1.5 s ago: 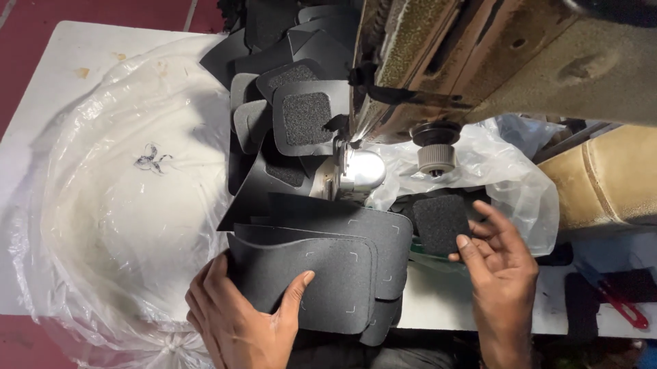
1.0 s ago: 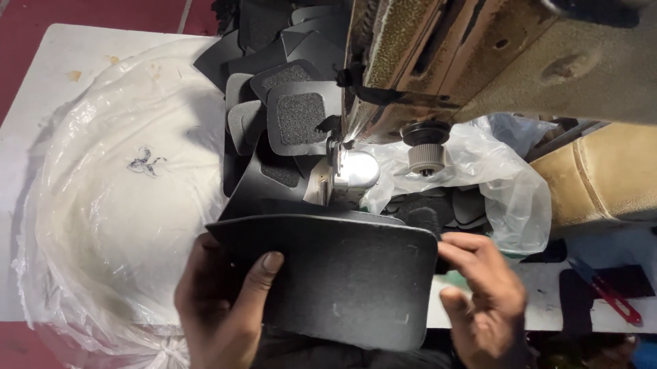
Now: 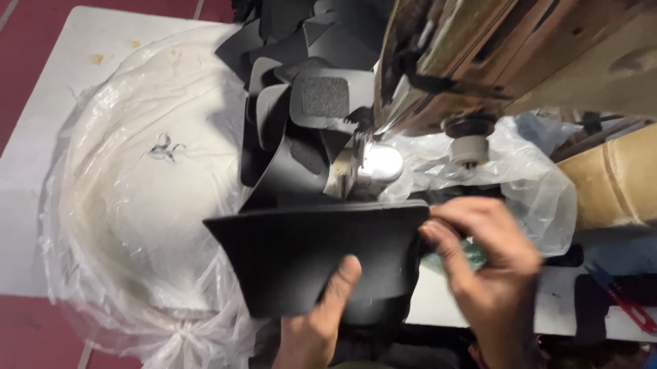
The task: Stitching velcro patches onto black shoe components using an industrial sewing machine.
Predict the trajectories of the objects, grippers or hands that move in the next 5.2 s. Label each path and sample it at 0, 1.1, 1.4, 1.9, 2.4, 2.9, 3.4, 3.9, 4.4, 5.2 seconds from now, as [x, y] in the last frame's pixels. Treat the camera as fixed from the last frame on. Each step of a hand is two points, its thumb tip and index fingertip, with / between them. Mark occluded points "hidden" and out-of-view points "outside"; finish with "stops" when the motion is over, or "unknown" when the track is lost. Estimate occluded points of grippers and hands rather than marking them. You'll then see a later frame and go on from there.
black shoe panel: [320, 258] [317, 244] [318, 246] [326, 253] [329, 238] [311, 241] [309, 235] [320, 161] [333, 133] [331, 125]
black velcro patch: hidden [373, 240] [375, 242] [378, 264] [373, 261] [349, 267] [347, 263] [342, 207] [336, 179] [327, 159]
left hand: [356, 270]/[355, 260] [339, 256]/[357, 264] [352, 262]/[357, 250] [355, 275]/[351, 258] [347, 314]/[234, 269] [342, 286]/[337, 261] [339, 283]/[334, 257] [329, 206]/[339, 183] [325, 177]/[346, 155] [318, 156]/[337, 134]
right hand: [435, 228]/[440, 214] [385, 268]/[387, 237] [386, 271]/[388, 239] [402, 255]/[407, 202] [390, 242]/[385, 213] [377, 247]/[363, 223] [378, 256]/[368, 228] [379, 210]/[377, 196] [370, 197]/[375, 184] [362, 208]/[360, 185]

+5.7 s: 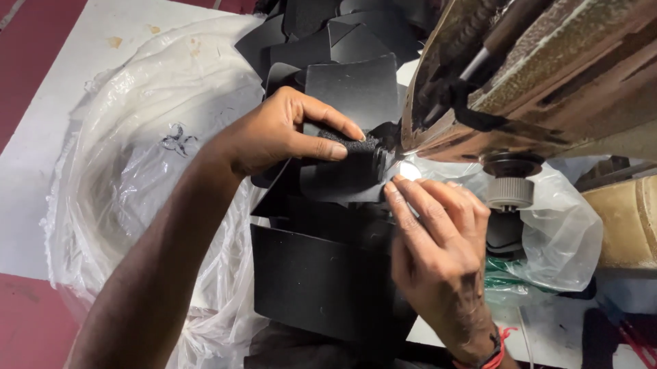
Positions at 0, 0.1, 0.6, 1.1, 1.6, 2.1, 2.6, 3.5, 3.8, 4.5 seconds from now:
black shoe panel: [349, 128] [341, 126] [319, 184] [318, 174] [320, 159] [301, 197] [342, 240] [337, 203] [367, 226] [400, 195]
black velcro patch: [347, 162] [344, 165] [355, 195] [358, 182] [358, 167] [344, 177] [349, 193] [344, 162] [344, 173] [360, 181]
left hand: [338, 159]/[357, 140] [338, 163]/[352, 140] [346, 206]/[337, 179] [344, 199]/[340, 175] [346, 186]/[343, 164] [344, 222]/[340, 182] [423, 354]/[357, 309] [350, 156]/[365, 136] [342, 173]/[351, 148] [350, 199]/[357, 158]
right hand: [404, 221]/[386, 188] [410, 218]/[391, 182] [383, 262]/[404, 218] [372, 244]/[383, 218] [370, 247]/[378, 222] [368, 244]/[378, 211] [384, 232]/[384, 207] [357, 241]/[369, 212] [396, 234]/[399, 207] [424, 233]/[433, 196]

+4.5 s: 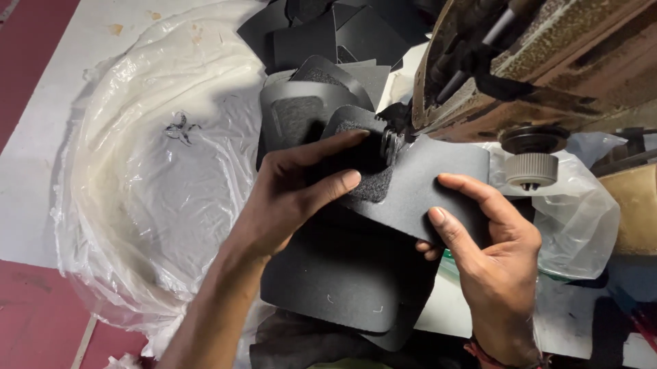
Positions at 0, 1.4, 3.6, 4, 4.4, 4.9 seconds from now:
black shoe panel: [406, 179] [358, 138] [371, 90] [361, 101] stops
black velcro patch: [364, 164] [344, 163] [357, 96] [345, 105] stops
black shoe panel: [331, 277] [331, 277] [331, 277] [331, 277] [330, 276] [348, 270]
black velcro patch: hidden hidden hidden hidden [487, 223] [420, 296]
left hand: [354, 182]/[362, 140] [362, 193]/[354, 160] [370, 98]/[363, 73] [308, 157]/[280, 119] [317, 279]/[259, 260] [292, 252]/[276, 240]
right hand: [431, 218]/[440, 181] [470, 146]/[497, 143] unknown

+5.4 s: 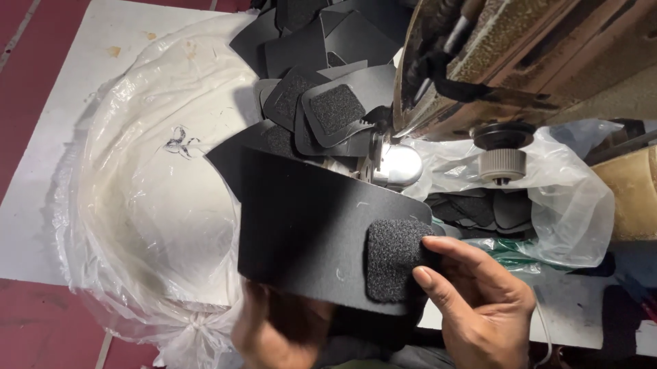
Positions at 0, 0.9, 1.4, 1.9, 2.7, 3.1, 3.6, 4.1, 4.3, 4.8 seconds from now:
black shoe panel: [331, 234] [333, 238] [328, 244] [334, 245] [320, 228] [320, 224] [314, 212] [342, 148] [345, 142] [349, 136]
black velcro patch: [402, 260] [387, 254] [382, 253] [380, 269] [358, 265] [358, 265] [352, 255] [351, 191] [350, 186] [351, 172]
left hand: [268, 283]/[292, 249] [336, 265]/[328, 227] [360, 273]/[350, 237] [355, 281]/[352, 263] [349, 291]/[337, 255] [341, 286]/[342, 265] [334, 273]/[337, 247] [336, 192]/[349, 162] [334, 183]/[349, 159] [330, 171]/[352, 148]
right hand: [417, 282]/[426, 244] [399, 277]/[406, 245] [394, 274]/[399, 244] [404, 265]/[404, 213] [384, 250]/[382, 229] [408, 230]/[379, 222] [381, 248]/[380, 206] [388, 195]/[392, 175] [385, 192]/[392, 174] [384, 199]/[392, 172]

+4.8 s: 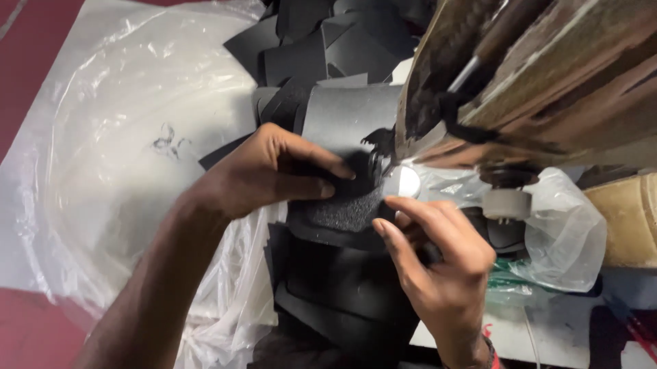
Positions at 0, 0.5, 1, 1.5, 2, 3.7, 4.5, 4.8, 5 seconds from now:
black shoe panel: [347, 166] [343, 160] [337, 146] [312, 180] [312, 185] [340, 220] [352, 222] [375, 230] [390, 211]
black velcro patch: [347, 200] [344, 192] [338, 171] [346, 192] [350, 188] [343, 184] [341, 173] [342, 190] [349, 195]
left hand: [326, 197]/[349, 176] [324, 187]/[342, 161] [323, 169]/[341, 148] [329, 208]/[328, 182] [342, 210]/[340, 185] unknown
right hand: [380, 230]/[389, 203] [373, 238]/[377, 222] [397, 221]/[380, 197] [391, 249]/[405, 212] [370, 254]/[379, 225] [400, 258]/[413, 213] [382, 263]/[391, 219] [421, 248]/[429, 209] [419, 265]/[431, 221]

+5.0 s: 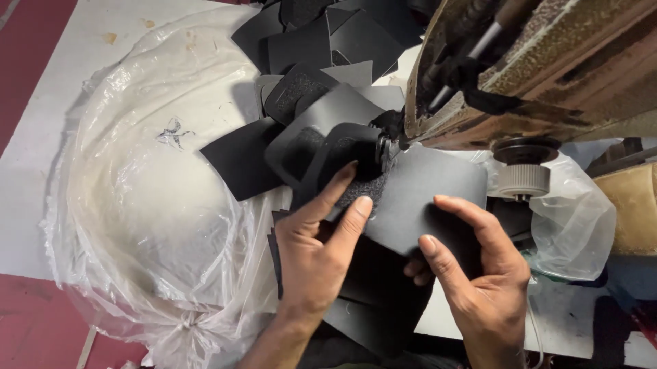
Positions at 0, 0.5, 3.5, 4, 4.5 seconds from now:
black shoe panel: [395, 190] [402, 186] [337, 85] [338, 106] [338, 106]
black velcro patch: [354, 172] [356, 168] [321, 88] [318, 116] [318, 116]
black shoe panel: [370, 277] [370, 277] [370, 277] [370, 277] [365, 259]
left hand: [363, 207]/[355, 169] [351, 188]/[353, 140] [337, 105]/[322, 79] [289, 133]/[239, 85] [350, 280]/[285, 232]
right hand: [423, 245]/[437, 201] [431, 230]/[435, 193] unknown

